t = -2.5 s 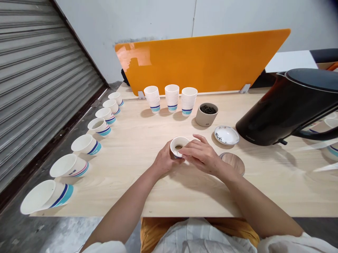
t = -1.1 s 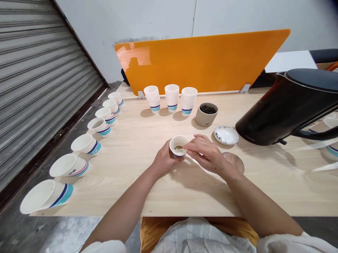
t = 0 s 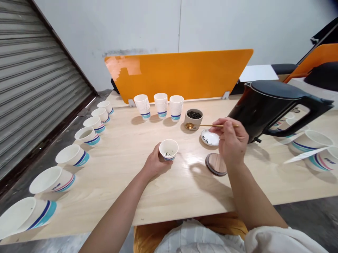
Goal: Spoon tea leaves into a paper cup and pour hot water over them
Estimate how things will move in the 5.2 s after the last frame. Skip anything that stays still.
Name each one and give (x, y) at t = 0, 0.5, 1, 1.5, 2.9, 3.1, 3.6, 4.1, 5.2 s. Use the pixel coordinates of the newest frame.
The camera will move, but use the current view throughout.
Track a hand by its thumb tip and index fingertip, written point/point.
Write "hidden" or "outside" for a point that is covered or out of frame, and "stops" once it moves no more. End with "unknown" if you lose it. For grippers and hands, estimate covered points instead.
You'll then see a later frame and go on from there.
long gold spoon: (203, 126) (224, 138) (221, 140) (218, 138) (214, 138) stops
round wooden lid: (215, 164) (215, 164) (215, 164) (215, 164) (217, 164) (215, 166) (231, 148) (223, 117) (191, 118)
left hand: (170, 161)/(164, 142) (163, 149)/(160, 140) (149, 146)/(144, 136) (130, 143)/(125, 137) (212, 171)/(199, 161) (217, 165)/(211, 163) (220, 149)/(226, 148) (204, 124)/(182, 120) (201, 123)/(184, 115)
right hand: (227, 123)/(220, 122) (248, 138)/(247, 137) (242, 137)/(241, 139) (245, 139)/(243, 139) (210, 171)/(225, 149) (208, 174)/(223, 150) (238, 165)/(235, 131) (216, 126)/(221, 102) (189, 119)/(185, 111)

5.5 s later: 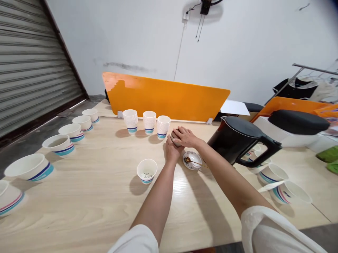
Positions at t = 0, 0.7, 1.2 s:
left hand: (184, 144)/(169, 135) (179, 149)/(169, 142) (184, 160)/(178, 154)
right hand: (172, 139)/(172, 130) (259, 152)/(265, 148) (250, 147)/(252, 152)

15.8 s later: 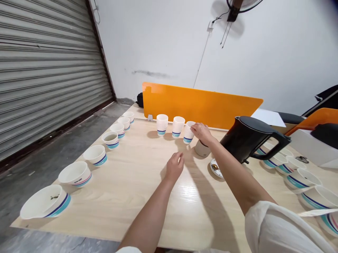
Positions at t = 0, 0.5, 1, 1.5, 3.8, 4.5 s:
stack of paper cups: (189, 132) (172, 144) (168, 145) (170, 144) (164, 130) (164, 130)
striped paper cup: hidden hidden (169, 140) (178, 128) (180, 159) (177, 162)
left hand: (183, 157)/(184, 154) (179, 151)/(164, 139) (177, 150)/(165, 138) (177, 151)/(164, 139) outside (237, 248)/(235, 241)
right hand: (191, 128)/(192, 130) (175, 144)/(174, 147) (176, 147)/(174, 148) (189, 134)/(185, 132) (184, 166)/(184, 166) (196, 153)/(200, 141)

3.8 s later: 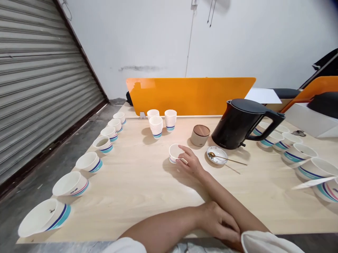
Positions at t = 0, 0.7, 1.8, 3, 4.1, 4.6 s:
round wooden lid: (201, 130) (201, 130) (198, 132) (215, 172) (223, 191) (223, 190)
beige tea canister: (200, 136) (200, 136) (198, 138) (211, 179) hidden (203, 169)
left hand: (242, 243)/(239, 238) (236, 230)/(235, 223) (210, 180)/(205, 166) (222, 195)/(208, 167) unknown
right hand: (179, 160)/(179, 160) (190, 145)/(193, 132) (196, 140)/(195, 125) (213, 185)/(207, 155) (224, 182)/(225, 179) (235, 155)/(235, 158)

